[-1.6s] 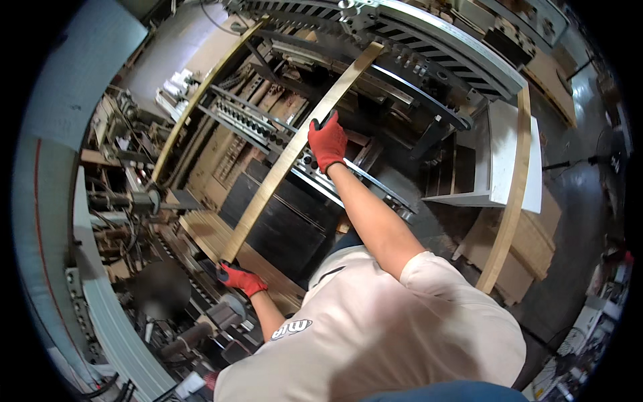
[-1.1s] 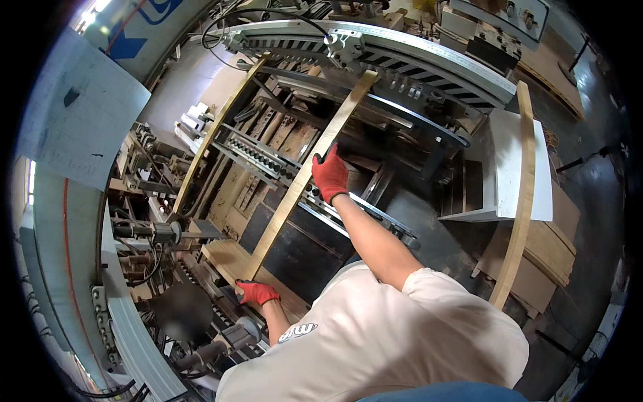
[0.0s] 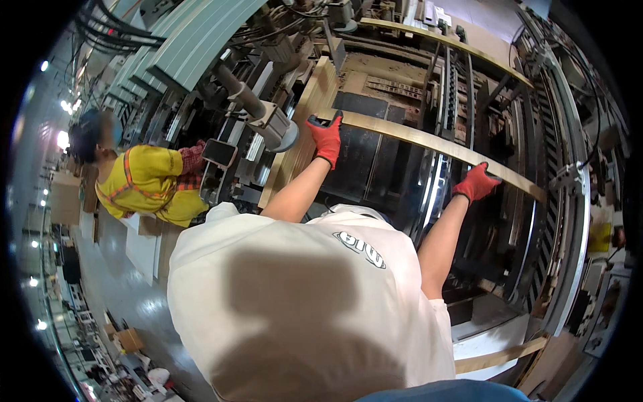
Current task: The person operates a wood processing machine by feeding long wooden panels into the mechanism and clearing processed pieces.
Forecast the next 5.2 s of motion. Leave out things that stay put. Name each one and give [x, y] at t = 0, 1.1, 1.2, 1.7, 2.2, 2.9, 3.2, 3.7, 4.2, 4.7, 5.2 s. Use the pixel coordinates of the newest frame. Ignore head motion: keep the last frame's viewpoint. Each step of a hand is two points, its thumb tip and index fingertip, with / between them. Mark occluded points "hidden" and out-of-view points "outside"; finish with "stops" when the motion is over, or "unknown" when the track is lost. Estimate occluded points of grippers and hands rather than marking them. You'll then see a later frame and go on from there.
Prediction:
long wooden strip: [435, 143] [443, 147] [445, 147] [440, 166] [538, 230] [574, 249] [466, 180] [418, 181] [451, 169] [457, 153] [442, 149]
left hand: [341, 116]/[317, 114] [341, 117]/[320, 114] [340, 118]/[318, 114] [310, 135]/[304, 135] [390, 176]/[390, 170] [404, 158]/[404, 138] [355, 99]/[376, 99] [295, 113]/[306, 105] [309, 111]/[314, 109] [316, 114]/[316, 114] [326, 116]/[315, 114]
right hand: [486, 161]/[502, 178] [486, 163]/[499, 180] [486, 163]/[501, 180] [479, 176]/[479, 175] [546, 235]/[544, 213] [522, 292]/[543, 287] [468, 288]/[488, 268] [446, 222]/[459, 199] [470, 182]/[497, 195] [480, 165]/[494, 182] [486, 167]/[503, 177]

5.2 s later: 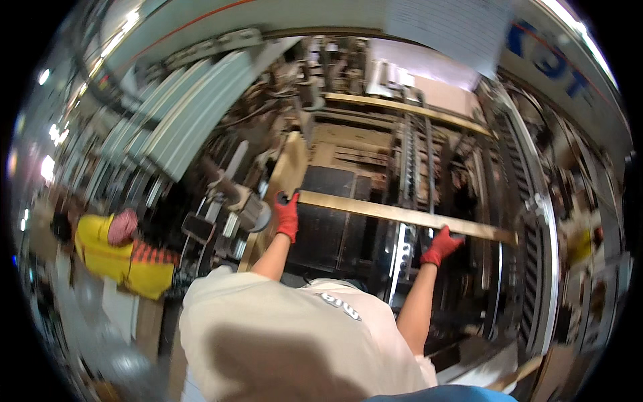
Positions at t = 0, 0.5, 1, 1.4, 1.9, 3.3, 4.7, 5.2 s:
long wooden strip: [405, 215] [403, 214] [392, 208] [378, 205] [401, 217] [308, 209] [274, 192] hidden
left hand: [295, 194]/[286, 191] [298, 192]/[289, 191] [307, 190]/[286, 188] [314, 196]/[294, 188] [352, 225]/[350, 197] [263, 267]/[258, 255] [257, 251]/[248, 246] [340, 269]/[344, 242]
right hand: [449, 224]/[466, 228] [449, 223]/[465, 230] [453, 220]/[461, 230] [443, 233]/[451, 238] [427, 270]/[442, 275] [428, 272]/[439, 274] [429, 274]/[439, 279] [423, 270]/[434, 273]

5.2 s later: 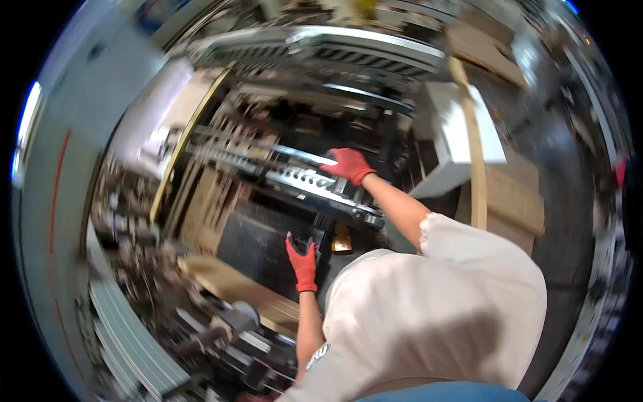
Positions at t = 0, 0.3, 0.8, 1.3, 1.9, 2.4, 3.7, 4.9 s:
long wooden strip: [476, 151] [476, 151] [484, 151] [500, 124] [362, 171] [292, 178] [282, 156] [274, 171]
left hand: [314, 244]/[289, 235] [352, 214]/[344, 188] [353, 219]/[349, 192] [358, 219]/[347, 189] [265, 273]/[268, 269] [244, 282]/[246, 277] [228, 270]/[223, 283] [235, 259]/[229, 274]
right hand: [333, 165]/[341, 154] [377, 153]/[384, 139] [479, 176]/[493, 174] [488, 133]/[488, 123] [390, 136]/[389, 120] [318, 131]/[323, 130] [297, 127]/[315, 116] [295, 136]/[310, 120]

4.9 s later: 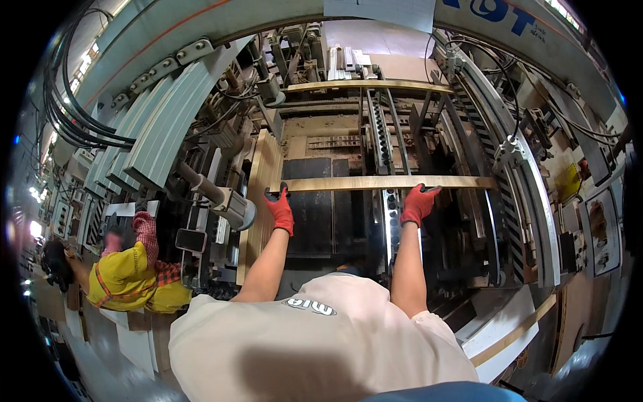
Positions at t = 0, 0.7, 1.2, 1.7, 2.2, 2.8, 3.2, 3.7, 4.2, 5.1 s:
long wooden strip: [382, 182] [385, 182] [388, 208] [381, 214] [432, 200] [569, 226] [403, 199] [396, 224] [396, 178] [398, 180]
left hand: [285, 185]/[269, 186] [279, 187]/[265, 187] [269, 220]/[267, 223] [257, 230]/[259, 239] [287, 240]/[286, 241] [364, 231]/[371, 226] [292, 174]/[312, 168] [258, 202]/[267, 197] [268, 186]/[265, 182] [274, 185]/[267, 184]
right hand: [421, 183]/[441, 188] [419, 178]/[441, 189] [422, 199]/[441, 201] [432, 207]/[432, 206] [423, 210]/[435, 196] [532, 258]/[542, 254] [456, 272]/[469, 256] [403, 237]/[410, 220] [402, 183]/[429, 183] [408, 186]/[434, 184]

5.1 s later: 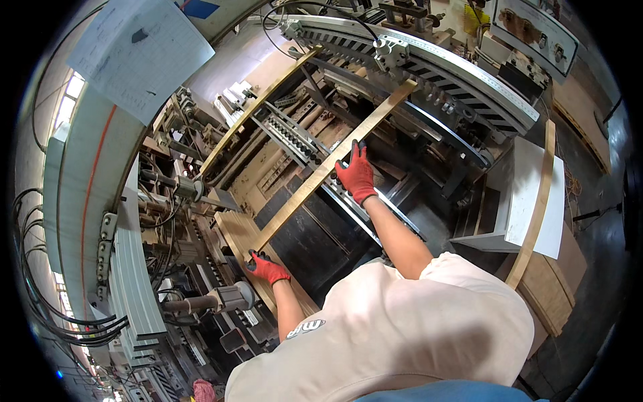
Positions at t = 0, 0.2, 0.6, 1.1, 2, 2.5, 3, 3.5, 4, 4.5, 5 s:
long wooden strip: [330, 164] [327, 166] [322, 172] [320, 174] [322, 174] [324, 171] [319, 177] [316, 179] [308, 200] [257, 264] [246, 261]
left hand: [251, 252]/[247, 255] [250, 253]/[244, 257] [250, 254]/[245, 261] [254, 254]/[248, 260] [254, 251]/[247, 258] [259, 253]/[254, 260] [248, 253]/[248, 259] [287, 230]/[267, 220] [304, 292]/[292, 289] [293, 311]/[282, 324] [277, 306]/[269, 316]
right hand: [338, 163]/[357, 141] [337, 163]/[355, 141] [336, 163]/[352, 142] [341, 160]/[352, 140] [343, 159]/[353, 140] [342, 160]/[353, 140] [341, 157]/[350, 141] [348, 151]/[357, 138] [351, 148]/[360, 139] [345, 151]/[353, 141] [345, 151]/[353, 142]

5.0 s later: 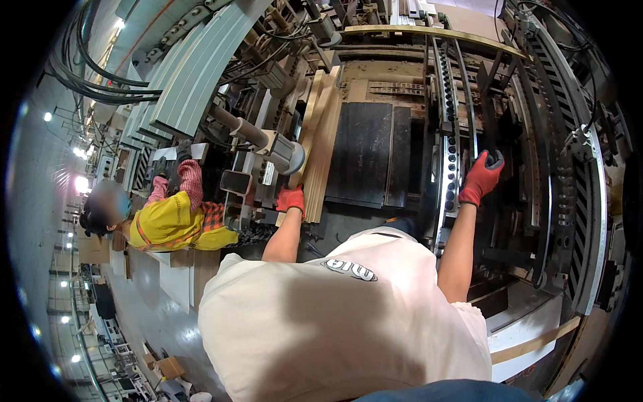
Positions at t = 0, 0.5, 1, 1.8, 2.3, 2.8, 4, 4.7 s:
long wooden strip: [313, 129] [300, 131] [301, 131] [300, 123] [300, 121] [299, 128] stops
left hand: [300, 186]/[284, 187] [294, 189]/[278, 190] [295, 203]/[283, 197] [299, 201]/[291, 200] [295, 201]/[292, 201] [296, 201]/[290, 199] [448, 238]/[462, 216] [448, 238]/[460, 215]
right hand: [486, 150]/[497, 152] [485, 150]/[495, 151] [487, 151]/[495, 151] [477, 147]/[484, 151] [471, 146]/[481, 152] [468, 146]/[481, 152] [472, 208]/[476, 198] [514, 359]/[512, 376]

